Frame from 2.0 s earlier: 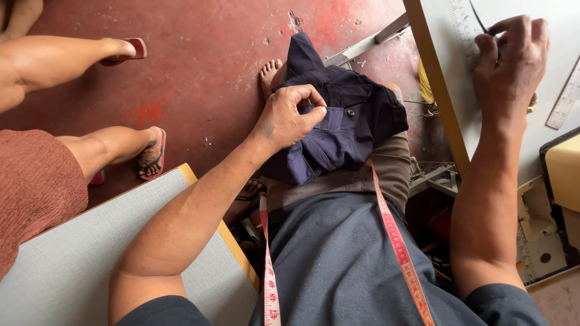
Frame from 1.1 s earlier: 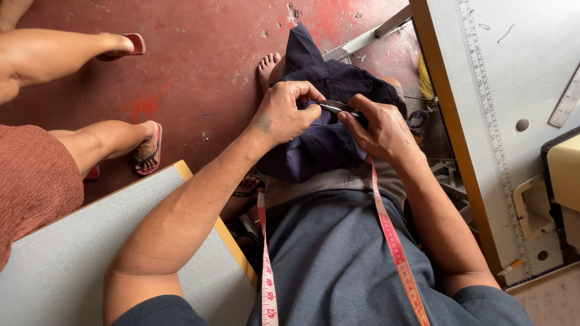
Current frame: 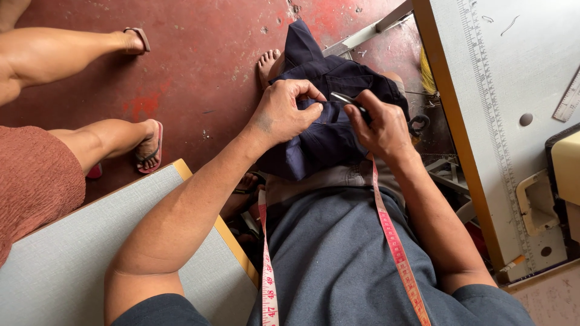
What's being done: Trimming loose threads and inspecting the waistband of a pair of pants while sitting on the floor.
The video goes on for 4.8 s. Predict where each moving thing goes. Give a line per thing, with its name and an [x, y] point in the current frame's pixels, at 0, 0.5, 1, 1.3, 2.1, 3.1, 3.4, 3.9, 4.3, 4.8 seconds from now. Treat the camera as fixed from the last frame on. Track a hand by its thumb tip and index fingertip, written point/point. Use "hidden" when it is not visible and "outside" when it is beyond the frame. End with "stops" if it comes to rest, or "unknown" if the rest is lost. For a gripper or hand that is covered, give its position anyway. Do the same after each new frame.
large metal tailor's scissors: [372, 110] [367, 114] [367, 115] [365, 115] [368, 115] [517, 44] [525, 47] stops
right hand: [345, 109]/[353, 110] [342, 117]/[352, 117] [342, 114]/[350, 117] [342, 116]/[351, 118] [342, 114]/[354, 117] [499, 20]/[509, 12] [346, 105]/[345, 94] [332, 113]/[328, 116] [341, 100]/[347, 91] [335, 104]/[335, 106]

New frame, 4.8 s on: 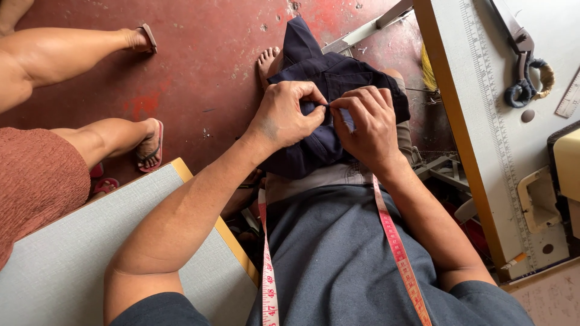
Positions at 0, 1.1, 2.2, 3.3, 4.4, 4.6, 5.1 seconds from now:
left hand: [320, 110]/[326, 108] [322, 110]/[326, 107] [323, 102]/[327, 104] [322, 104]/[327, 105] [318, 112]/[318, 111] [315, 118]/[315, 118] [314, 122]/[312, 122]
right hand: [333, 103]/[333, 105] [332, 106]/[337, 104] [348, 99]/[346, 96] [333, 100]/[338, 101] [335, 111]/[334, 111] [328, 121]/[330, 120] [335, 117]/[331, 118]

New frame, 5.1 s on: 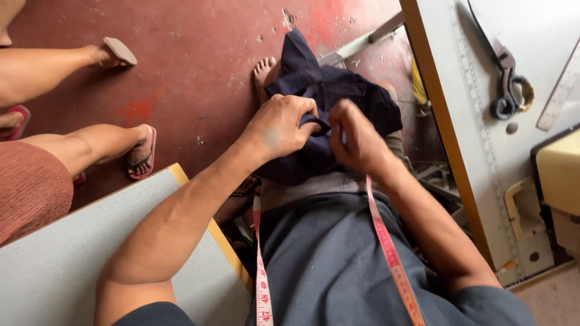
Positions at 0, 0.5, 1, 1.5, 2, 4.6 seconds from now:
left hand: [313, 128]/[311, 128] [319, 114]/[321, 111] [326, 113]/[322, 106] [322, 101]/[316, 101] [321, 115]/[314, 113] [295, 121]/[289, 129]
right hand: [333, 124]/[330, 124] [331, 112]/[326, 109] [333, 106]/[335, 116] [324, 116]/[327, 122] [324, 117]/[326, 124] unknown

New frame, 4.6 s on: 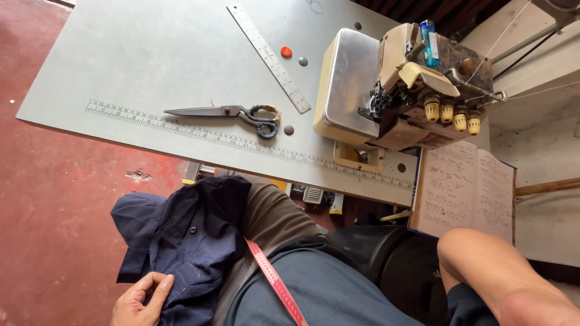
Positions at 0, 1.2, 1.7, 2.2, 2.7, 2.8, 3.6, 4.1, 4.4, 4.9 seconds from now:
navy blue pants: [186, 246] [198, 284] [167, 251] [173, 244] [176, 244] [174, 245] [170, 246] [171, 245] [167, 250] [168, 251]
left hand: [169, 282]/[171, 291] [187, 294]/[189, 302] [160, 264]/[164, 266] [172, 262]/[170, 257] [171, 261]/[171, 258] [170, 261]/[170, 258] [175, 264]/[175, 258] [172, 261]/[171, 254] [167, 261]/[166, 256] [160, 260]/[163, 255]

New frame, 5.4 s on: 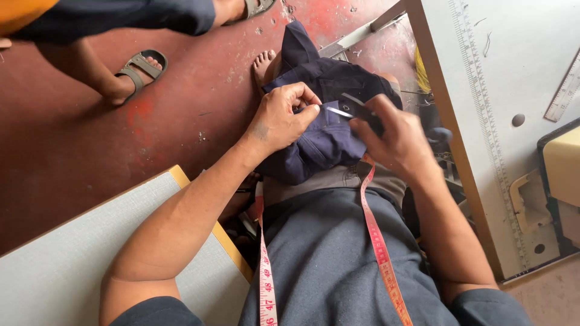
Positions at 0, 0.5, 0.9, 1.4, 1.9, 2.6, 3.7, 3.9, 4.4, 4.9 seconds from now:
large metal tailor's scissors: [382, 120] [361, 125] [359, 125] [360, 126] [361, 125] [491, 75] [512, 55] stops
left hand: [314, 111]/[317, 110] [313, 111]/[322, 112] [310, 114]/[321, 113] [311, 115]/[321, 113] [313, 115]/[321, 114] [321, 119]/[320, 118] [310, 108]/[315, 110] [319, 110]/[321, 95] [316, 99]/[314, 99] [318, 90]/[316, 101]
right hand: [355, 122]/[364, 112] [337, 123]/[343, 121] [337, 124]/[342, 123] [336, 125]/[346, 125] [337, 125]/[346, 125] [465, 48]/[470, 43] [328, 109]/[324, 117] [333, 104]/[328, 112] [341, 100]/[331, 101] [328, 98]/[325, 99]

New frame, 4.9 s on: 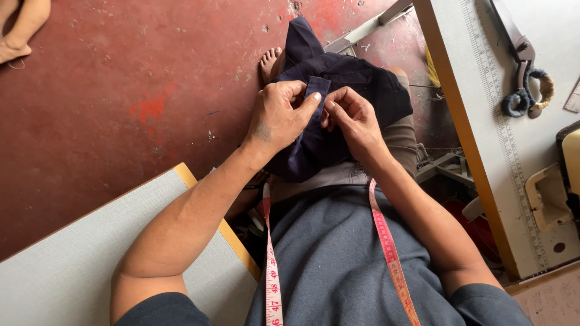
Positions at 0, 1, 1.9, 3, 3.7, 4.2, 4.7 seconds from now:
navy blue pants: [329, 103] [328, 104] [327, 107] [332, 106] [323, 114] [317, 116] [313, 119]
left hand: [315, 95]/[313, 105] [319, 99]/[318, 106] [317, 100]/[312, 109] [317, 100]/[309, 106] [306, 110]/[298, 111] [300, 109]/[295, 115] [298, 110]/[291, 114]
right hand: [327, 101]/[324, 102] [328, 107]/[330, 106] [324, 109]/[328, 108] [335, 106]/[333, 108] [316, 112]/[320, 109] [313, 111]/[316, 112] [318, 115]/[321, 114]

